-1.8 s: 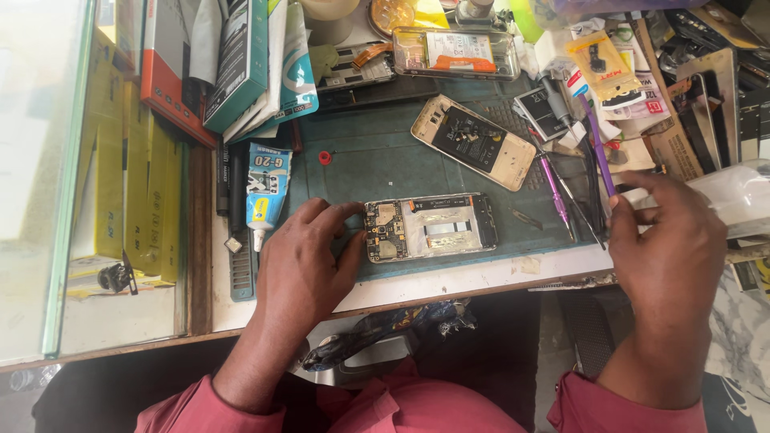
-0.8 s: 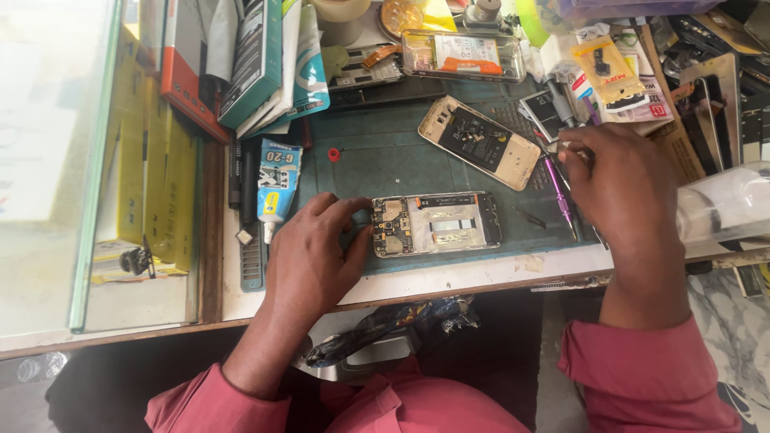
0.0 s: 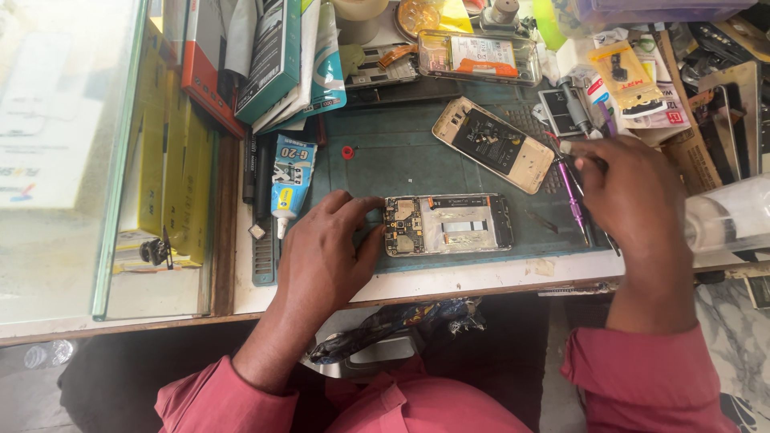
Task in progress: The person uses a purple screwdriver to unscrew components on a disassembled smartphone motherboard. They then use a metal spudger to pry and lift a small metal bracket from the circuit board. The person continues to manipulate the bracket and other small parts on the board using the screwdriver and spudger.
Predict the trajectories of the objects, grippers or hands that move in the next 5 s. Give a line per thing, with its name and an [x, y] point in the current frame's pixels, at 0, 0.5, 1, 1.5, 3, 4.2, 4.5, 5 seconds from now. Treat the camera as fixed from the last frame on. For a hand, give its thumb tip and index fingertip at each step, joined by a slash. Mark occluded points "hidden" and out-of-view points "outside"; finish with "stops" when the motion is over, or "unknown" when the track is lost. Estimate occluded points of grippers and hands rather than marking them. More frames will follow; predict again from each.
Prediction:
metal spudger: hidden hidden [595, 224] [597, 243] [481, 264] [485, 264] [536, 255] [555, 247]
right hand: [582, 158]/[578, 148] [568, 201]/[584, 185] [571, 207]/[594, 195] [586, 228]/[601, 213] [485, 273]/[483, 255] [491, 274]/[487, 255] [522, 253]/[519, 235] [534, 242]/[533, 226]

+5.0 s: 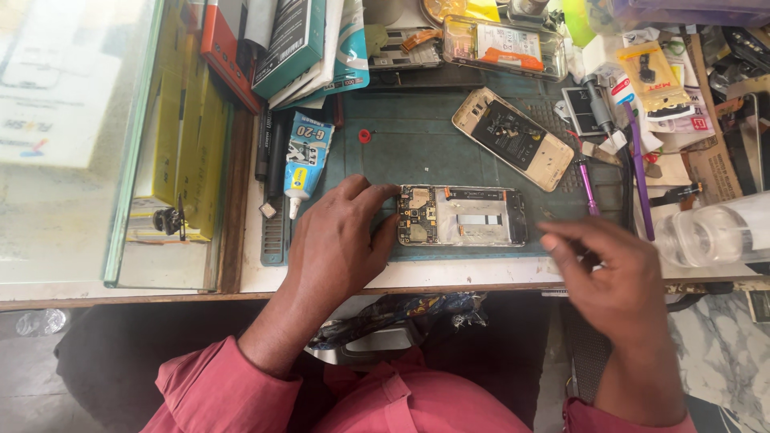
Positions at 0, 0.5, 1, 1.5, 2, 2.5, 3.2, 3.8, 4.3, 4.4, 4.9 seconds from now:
metal spudger: [570, 247] [497, 253] [496, 253] [547, 255] [541, 250] [540, 251] [547, 252] [459, 248] [492, 218] [514, 204] [590, 153]
right hand: [550, 240]/[549, 224] [498, 258]/[496, 243] [495, 260]/[494, 243] [530, 259]/[540, 249] [515, 249]/[522, 237] [514, 251]/[523, 240] [527, 249]/[536, 240] [436, 243]/[437, 231] [474, 216]/[483, 206] [531, 170]/[540, 168] [573, 149]/[575, 148]

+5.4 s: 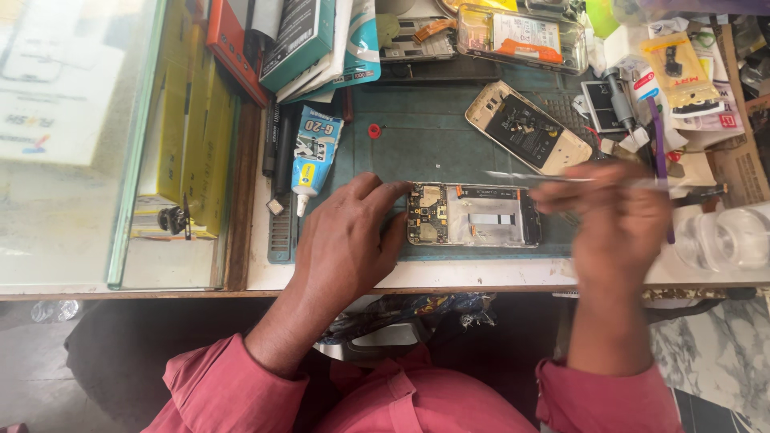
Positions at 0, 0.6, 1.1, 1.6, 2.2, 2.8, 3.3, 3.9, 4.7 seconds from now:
metal spudger: [577, 180] [535, 247] [525, 257] [525, 253] [521, 263] [525, 253] [526, 255] [532, 236] [525, 243]
left hand: [401, 217]/[405, 189] [406, 221]/[408, 189] [407, 221]/[408, 189] [406, 221]/[409, 190] [428, 228]/[451, 196] [425, 232]/[448, 198] [430, 235]/[446, 201] [426, 236]/[447, 196] [423, 230]/[437, 192]
right hand: [603, 177]/[580, 180] [502, 239]/[501, 224] [494, 247]/[496, 234] [490, 244]/[500, 228] [489, 246]/[496, 234] [491, 242]/[496, 230] [491, 240]/[494, 230] [492, 224]/[501, 225] [488, 229]/[495, 226]

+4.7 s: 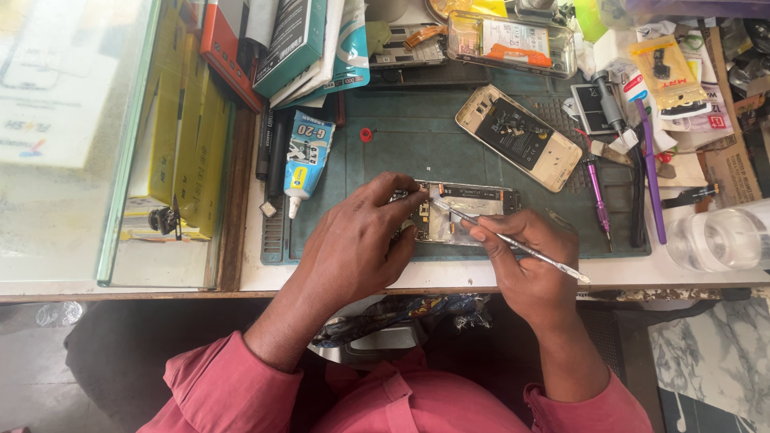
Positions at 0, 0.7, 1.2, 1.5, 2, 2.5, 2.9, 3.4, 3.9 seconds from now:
metal spudger: [511, 242] [514, 230] [515, 228] [520, 224] [524, 227] [628, 206] [667, 184] [669, 161] [668, 148]
right hand: [475, 229]/[482, 225] [476, 223]/[485, 219] [479, 221]/[483, 219] [482, 219]/[487, 217] [486, 221]/[491, 218] [617, 183]/[604, 189] [619, 160]/[645, 170] [601, 152]/[619, 156] [604, 143]/[622, 147]

